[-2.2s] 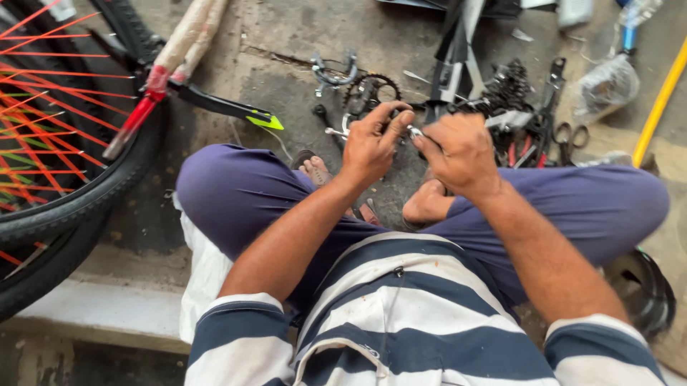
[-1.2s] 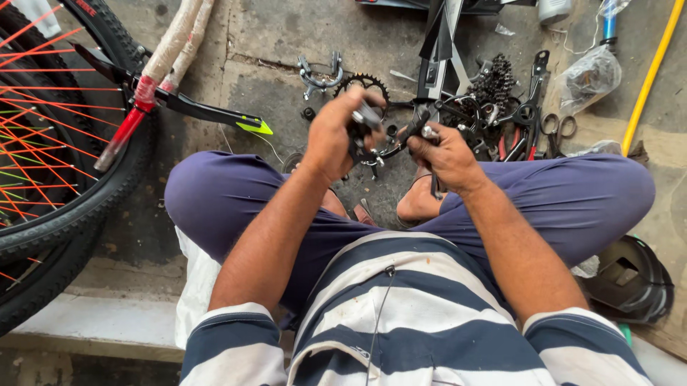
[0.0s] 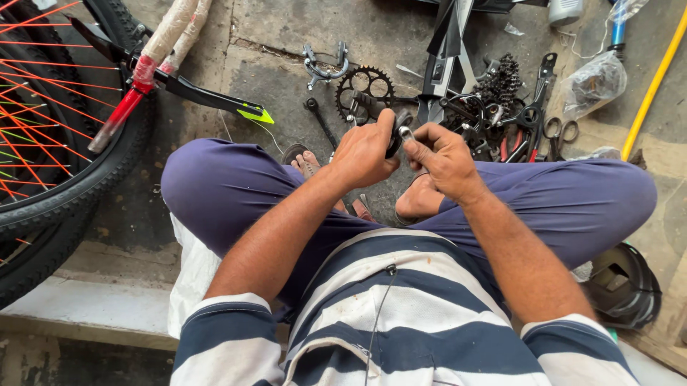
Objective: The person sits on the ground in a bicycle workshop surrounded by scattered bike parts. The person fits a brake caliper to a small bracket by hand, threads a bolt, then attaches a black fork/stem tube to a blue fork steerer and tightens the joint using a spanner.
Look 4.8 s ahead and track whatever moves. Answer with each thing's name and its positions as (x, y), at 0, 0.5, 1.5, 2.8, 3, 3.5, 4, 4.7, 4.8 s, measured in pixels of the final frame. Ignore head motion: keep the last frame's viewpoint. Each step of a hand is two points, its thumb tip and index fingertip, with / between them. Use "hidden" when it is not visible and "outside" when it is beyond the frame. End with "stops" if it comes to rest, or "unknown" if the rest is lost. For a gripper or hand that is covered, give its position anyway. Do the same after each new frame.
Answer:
silver socket spanner: (423, 159) (472, 151) (448, 147) (453, 154) (458, 151) (474, 153) (473, 80) (423, 145) (420, 148)
black and silver brake caliper: (384, 129) (386, 142) (404, 138) (401, 147) (400, 148) (387, 126) (368, 119) (357, 113) (355, 115)
left hand: (391, 157)/(385, 130) (397, 173)/(394, 147) (411, 164)/(406, 127) (398, 116)/(413, 129) (401, 121)/(415, 132) (376, 94)/(398, 97) (394, 108)/(400, 110) (394, 106)/(395, 104) (393, 107)/(393, 104)
right hand: (408, 145)/(409, 148) (419, 163)/(428, 158) (420, 146)/(421, 120) (416, 147)/(414, 122) (415, 144)/(418, 123) (421, 144)/(439, 132) (405, 138)/(423, 134) (392, 129)/(396, 133) (391, 131)/(392, 139)

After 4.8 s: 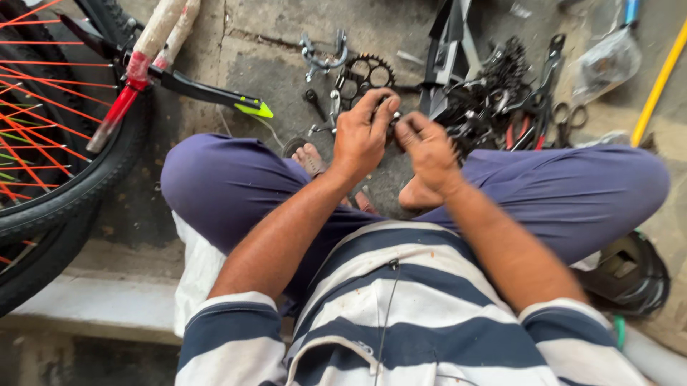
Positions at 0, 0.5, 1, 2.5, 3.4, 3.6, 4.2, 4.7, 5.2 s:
silver socket spanner: (423, 139) (423, 140) (482, 84) (424, 131) (389, 110) (387, 112) (342, 80) (334, 43) (406, 79)
black and silver brake caliper: (356, 107) (359, 105) (354, 113) (377, 137) (370, 109) (360, 108) (311, 90) (314, 96) (317, 102)
silver and black brake caliper: (323, 56) (323, 56) (323, 56) (323, 56) (323, 56) (323, 56) (323, 56) (328, 40) (373, 35)
left hand: (395, 98)/(395, 95) (397, 96)/(396, 90) (405, 103)/(403, 95) (342, 90)/(332, 80) (357, 70)/(348, 57) (339, 37)/(334, 29) (196, 1)/outside outside (392, 69)/outside
right hand: (394, 123)/(395, 131) (396, 115)/(398, 122) (412, 130)/(426, 125) (398, 149)/(388, 144) (368, 122)/(362, 117) (365, 110)/(364, 103) (318, 73)/(317, 65) (320, 41)/(318, 36) (392, 32)/(386, 31)

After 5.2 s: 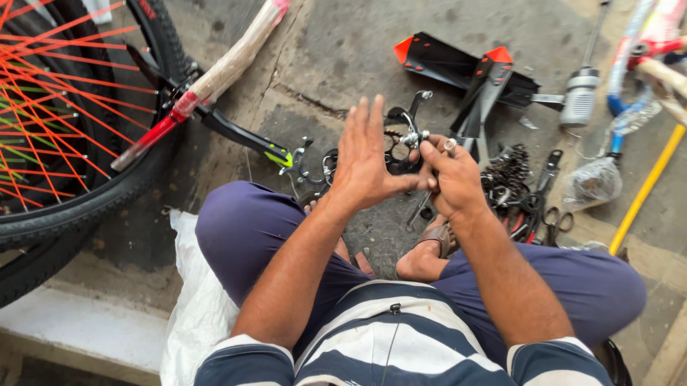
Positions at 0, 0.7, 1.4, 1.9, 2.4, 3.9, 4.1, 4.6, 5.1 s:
silver socket spanner: (432, 184) (535, 228) (531, 230) (516, 232) (525, 225) (484, 237) (482, 228) (458, 252) (530, 238)
silver and black brake caliper: (406, 134) (449, 202) (448, 217) (449, 216) (452, 220) (442, 204) (441, 204) (421, 191) (459, 231)
left hand: (424, 180)/(373, 96) (425, 235)/(439, 173) (422, 251)/(441, 192) (425, 253)/(441, 190) (426, 258)/(445, 192) (432, 265)/(450, 200) (432, 268)/(448, 199) (427, 261)/(443, 186) (415, 258)/(429, 183)
right hand: (427, 143)/(421, 140) (520, 202)/(525, 185) (506, 209)/(513, 198) (509, 206)/(515, 196) (514, 199)/(514, 202) (467, 218)/(472, 212) (464, 209)/(458, 215) (467, 219)/(450, 202) (494, 231)/(487, 213)

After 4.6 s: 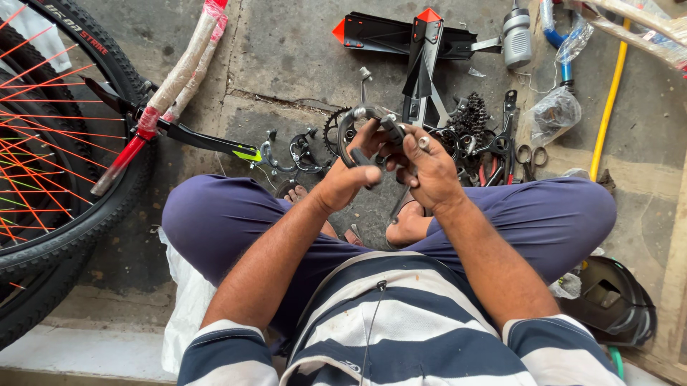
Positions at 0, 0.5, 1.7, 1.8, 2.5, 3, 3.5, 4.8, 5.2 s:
silver socket spanner: (413, 174) (468, 137) (406, 191) (415, 190) (458, 176) (482, 154) (438, 197) (434, 188) (426, 181)
silver and black brake caliper: (370, 131) (414, 159) (372, 147) (375, 152) (374, 167) (371, 189) (387, 187) (388, 180) (397, 179)
left hand: (377, 177)/(384, 117) (365, 177)/(371, 116) (382, 166)/(379, 143) (385, 172)/(381, 150) (383, 191)/(376, 174) (381, 206)/(382, 192) (394, 204)/(394, 183) (388, 198)/(394, 161) (395, 194)/(391, 168)
right hand: (411, 138)/(395, 130) (435, 140)/(427, 127) (393, 163)/(389, 175) (396, 170)/(399, 181) (419, 179)/(424, 179) (424, 189)/(430, 184) (409, 211)/(401, 187) (406, 185)/(397, 169) (408, 182)/(401, 158)

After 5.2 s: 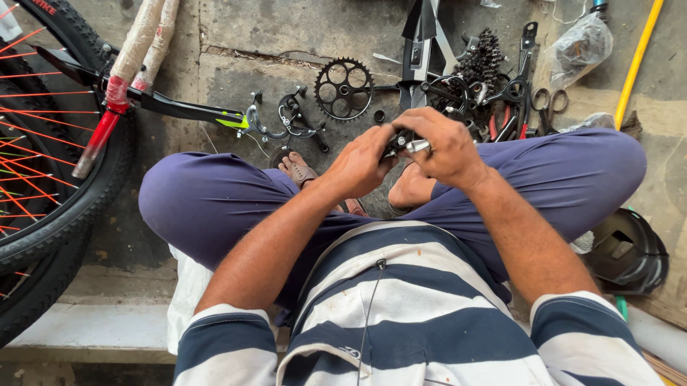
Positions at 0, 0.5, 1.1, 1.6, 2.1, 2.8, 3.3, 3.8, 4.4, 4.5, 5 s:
silver socket spanner: (427, 146) (433, 151) (450, 146) (430, 136) (435, 129) (423, 129) (428, 126) (431, 124) (451, 86) (441, 72) (444, 108)
silver and black brake caliper: (395, 144) (393, 140) (401, 149) (400, 144) (375, 123) (366, 120) (369, 122) (370, 120) (344, 115) (342, 115) (341, 109)
left hand: (394, 160)/(389, 131) (394, 153)/(385, 140) (397, 163)/(394, 141) (398, 138)/(407, 120) (373, 107)/(383, 109) (368, 103)/(375, 100) (369, 103)/(381, 103) (373, 103)/(382, 102) (375, 107)/(373, 103) (376, 109)/(373, 105) (381, 105)/(375, 98)
right hand: (407, 147)/(399, 121) (404, 146)/(410, 123) (417, 159)/(400, 128) (412, 128)/(414, 114) (405, 139)/(426, 125) (384, 126)/(378, 113) (377, 129)/(385, 114) (384, 126)/(393, 121) (392, 135)/(403, 127) stops

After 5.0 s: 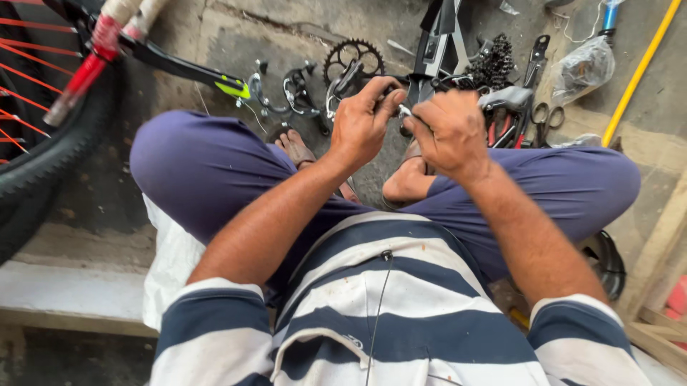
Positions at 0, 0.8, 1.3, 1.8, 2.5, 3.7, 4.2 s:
silver socket spanner: (464, 105) (444, 119) (466, 125) (431, 108) (421, 112) (437, 126) (414, 113)
silver and black brake caliper: (360, 91) (359, 94) (380, 97) (376, 103) (361, 81) (391, 122) (388, 102)
left hand: (401, 93)/(395, 85) (403, 101)/(397, 92) (399, 85)/(396, 83) (344, 38)/(366, 45) (376, 55)/(378, 73) (394, 144)/(392, 115) (401, 133)/(389, 105)
right hand: (406, 125)/(415, 119) (402, 121)/(409, 121) (416, 129)/(414, 124) (407, 112)/(402, 98) (403, 117)/(413, 108) (399, 133)/(405, 117) (400, 117)/(400, 93)

